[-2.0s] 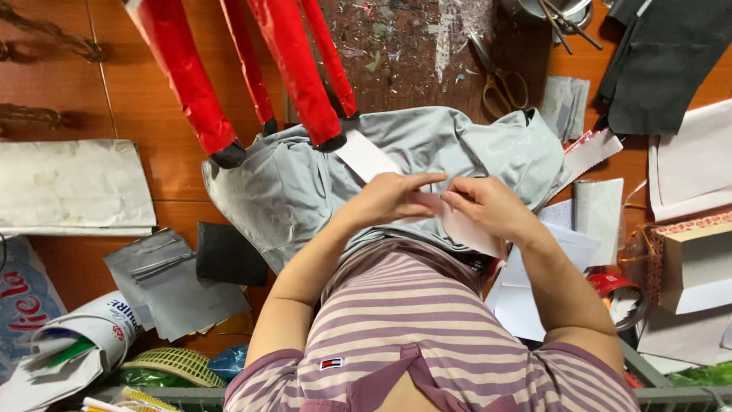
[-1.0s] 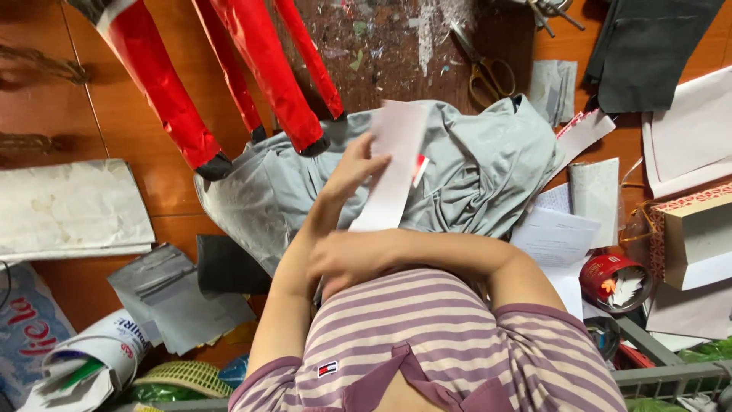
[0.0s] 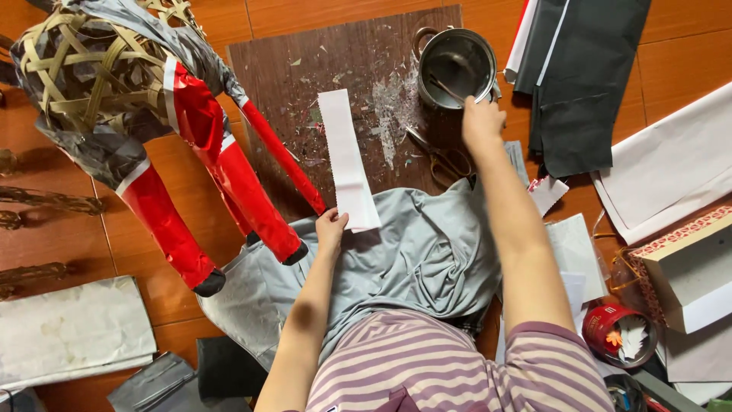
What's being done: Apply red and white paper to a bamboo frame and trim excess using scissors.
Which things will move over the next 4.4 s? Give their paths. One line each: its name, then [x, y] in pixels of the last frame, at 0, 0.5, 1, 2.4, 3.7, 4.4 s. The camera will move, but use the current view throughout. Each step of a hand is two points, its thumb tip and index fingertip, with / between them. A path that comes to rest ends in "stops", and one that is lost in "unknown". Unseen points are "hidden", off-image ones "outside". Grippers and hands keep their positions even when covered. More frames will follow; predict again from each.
red and white paper strip: [348, 162] [351, 163] [345, 176] [333, 164] [212, 259] [194, 121]
red and white paper strip: hidden hidden [302, 126] [296, 243] stops
pair of glue applicator sticks: [455, 92] [445, 95] [329, 150] [382, 217] [449, 121] [449, 121]
left hand: [348, 212]/[345, 205] [351, 213]/[349, 211] [356, 228]/[356, 220] [320, 184]/[330, 173] [145, 250]/[173, 202] [188, 196]/[187, 189]
right hand: [473, 108]/[475, 104] [465, 137]/[456, 128] [367, 170]/[353, 152] [411, 257]/[408, 241] [309, 308]/[310, 304] [181, 120]/[176, 122]

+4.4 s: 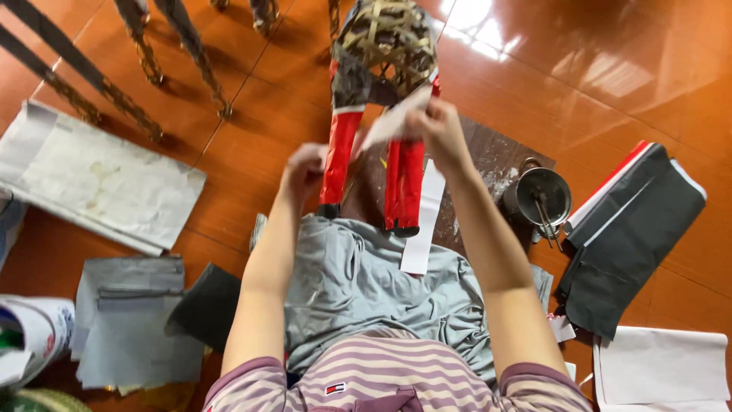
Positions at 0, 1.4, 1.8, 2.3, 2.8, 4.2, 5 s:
bamboo horse frame with red legs: [380, 97] [380, 97] [380, 97] [380, 97] [380, 97] [398, 118] [370, 144]
red and white paper strip: [389, 124] [406, 103] [391, 79] [365, 71] [367, 87] [367, 97] hidden
left hand: [321, 167]/[320, 163] [376, 101]/[382, 89] [375, 114]/[382, 103] [339, 68]/[344, 64] [342, 78]/[347, 73] [342, 207]/[342, 183] [391, 274]/[391, 273]
right hand: [411, 114]/[404, 114] [425, 96]/[416, 96] [393, 74]/[388, 79] [385, 96]/[388, 77] [385, 96]/[390, 80] [429, 167]/[440, 145] [424, 245]/[429, 223]

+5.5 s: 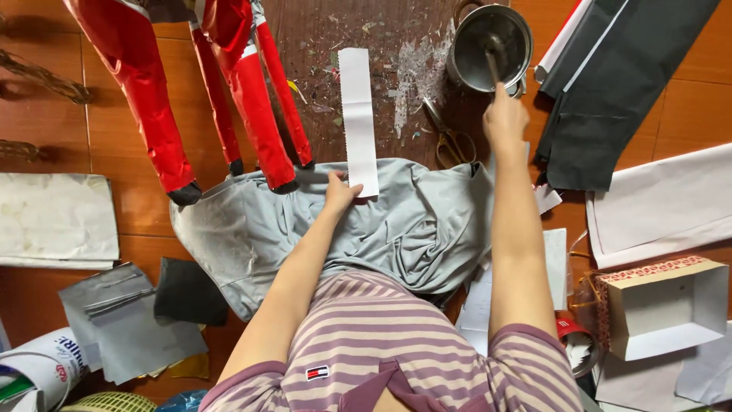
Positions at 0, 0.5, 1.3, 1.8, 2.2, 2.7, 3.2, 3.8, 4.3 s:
bamboo horse frame with red legs: [200, 74] [200, 74] [200, 74] [200, 74] [200, 74] [200, 74] [200, 74] [200, 74] [131, 52]
red and white paper strip: [358, 122] [350, 130] [341, 135] [339, 141] [346, 139] [350, 153] [350, 156] [350, 141] [333, 140]
pair of glue applicator sticks: [494, 69] [378, 124] [363, 209] [390, 200] [390, 162] [352, 113] [477, 65] [481, 84] [481, 84]
left hand: [363, 183]/[343, 172] [361, 186]/[363, 173] [352, 167]/[365, 166] [345, 171]/[361, 167] [353, 188]/[369, 186] [357, 200]/[370, 200] [360, 197]/[373, 194] [376, 147]/[387, 145] [250, 158]/[263, 125]
right hand: [499, 106]/[500, 90] [410, 164]/[403, 138] [403, 251]/[396, 229] [417, 243]/[416, 234] [418, 196]/[418, 188] [374, 139]/[378, 131] [462, 101]/[459, 99] [410, 139]/[408, 140] [383, 113]/[381, 113]

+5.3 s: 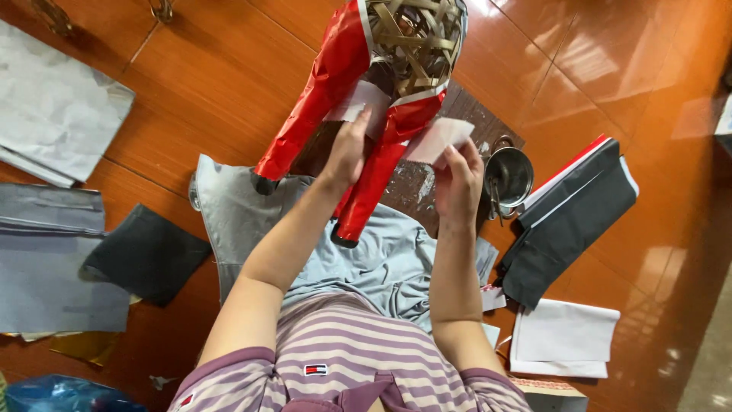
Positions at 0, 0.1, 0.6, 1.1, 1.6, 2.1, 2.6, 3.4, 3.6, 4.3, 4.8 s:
bamboo horse frame with red legs: [372, 92] [374, 90] [372, 81] [378, 89] [380, 87] [374, 74] [375, 63] [393, 66] [381, 64] [370, 58] [374, 58]
red and white paper strip: [429, 140] [431, 136] [378, 98] [391, 109] [373, 107] [371, 100] [405, 96] [428, 99] [414, 93] [396, 85] [402, 89]
left hand: [366, 107]/[381, 111] [373, 110]/[385, 115] [394, 108]/[390, 111] [388, 143]/[390, 147] [368, 105]/[387, 97] [367, 102]/[379, 103] [411, 124]/[409, 101] [411, 128]/[423, 68] [405, 120]/[381, 51] [403, 117]/[380, 55] [403, 119]/[383, 58]
right hand: [453, 148]/[450, 138] [448, 139]/[443, 127] [428, 112]/[422, 117] [409, 109]/[411, 114] [388, 148]/[382, 111] [399, 111]/[391, 96] [418, 131]/[428, 109] [436, 106]/[425, 98] [427, 105]/[419, 97] [409, 82]/[400, 78] [427, 70]/[422, 68]

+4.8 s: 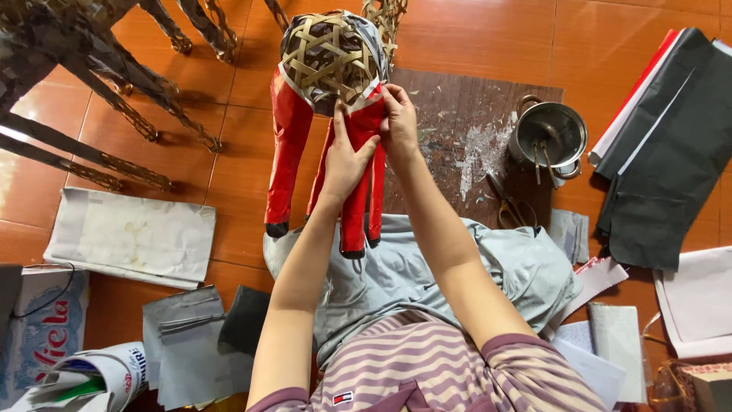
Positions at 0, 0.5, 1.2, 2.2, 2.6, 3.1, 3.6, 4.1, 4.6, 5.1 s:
bamboo horse frame with red legs: [332, 103] [324, 109] [326, 113] [323, 110] [344, 113] [326, 130] [319, 158] stops
red and white paper strip: [365, 114] [355, 122] [361, 112] [357, 105] [380, 111] [365, 116] hidden hidden hidden hidden
red and white serrated paper strips: [597, 279] [597, 279] [597, 279] [597, 279] [597, 279] [597, 279] [597, 279] [559, 300] [605, 291] [449, 249]
left hand: [377, 138]/[334, 100] [377, 137]/[335, 108] [380, 194]/[351, 154] [340, 184]/[322, 160] [318, 201]/[305, 166] [260, 205]/[262, 186] [371, 275]/[376, 268] [430, 320]/[433, 317] [439, 277]/[446, 287] [428, 239]/[439, 235]
right hand: [385, 86]/[382, 86] [351, 91]/[379, 55] [369, 75]/[397, 42] [380, 192]/[373, 161] [368, 214]/[376, 170] [368, 208]/[377, 171] [459, 230]/[467, 212] [587, 286]/[604, 275] [581, 291]/[590, 291] [405, 327]/[407, 315]

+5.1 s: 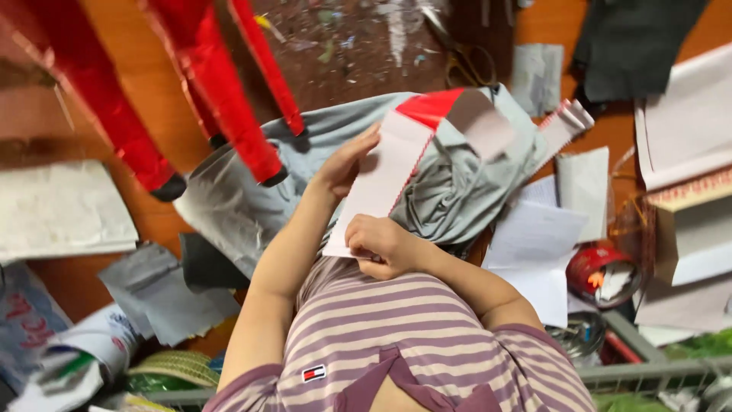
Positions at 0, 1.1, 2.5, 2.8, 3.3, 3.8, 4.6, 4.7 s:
red and white serrated paper strips: [400, 154] [355, 169] [359, 142] [361, 142] [382, 159] [384, 174] [377, 161] [377, 158]
gold-handled scissors: [455, 54] [455, 54] [428, 162] [420, 201] [416, 195] [407, 201] [449, 298] [451, 316]
left hand: [378, 135]/[395, 119] [362, 118]/[378, 101] [356, 131]/[363, 131] [356, 132]/[364, 128] [383, 157]/[384, 159] [391, 169]/[381, 169] [381, 157]/[384, 157] [378, 153]/[382, 154]
right hand: [362, 256]/[360, 249] [411, 136]/[392, 113] [422, 180]/[418, 169] [443, 219]/[407, 202] [453, 189]/[401, 200] [423, 191]/[399, 208] [457, 352]/[445, 303] [472, 389]/[450, 334]

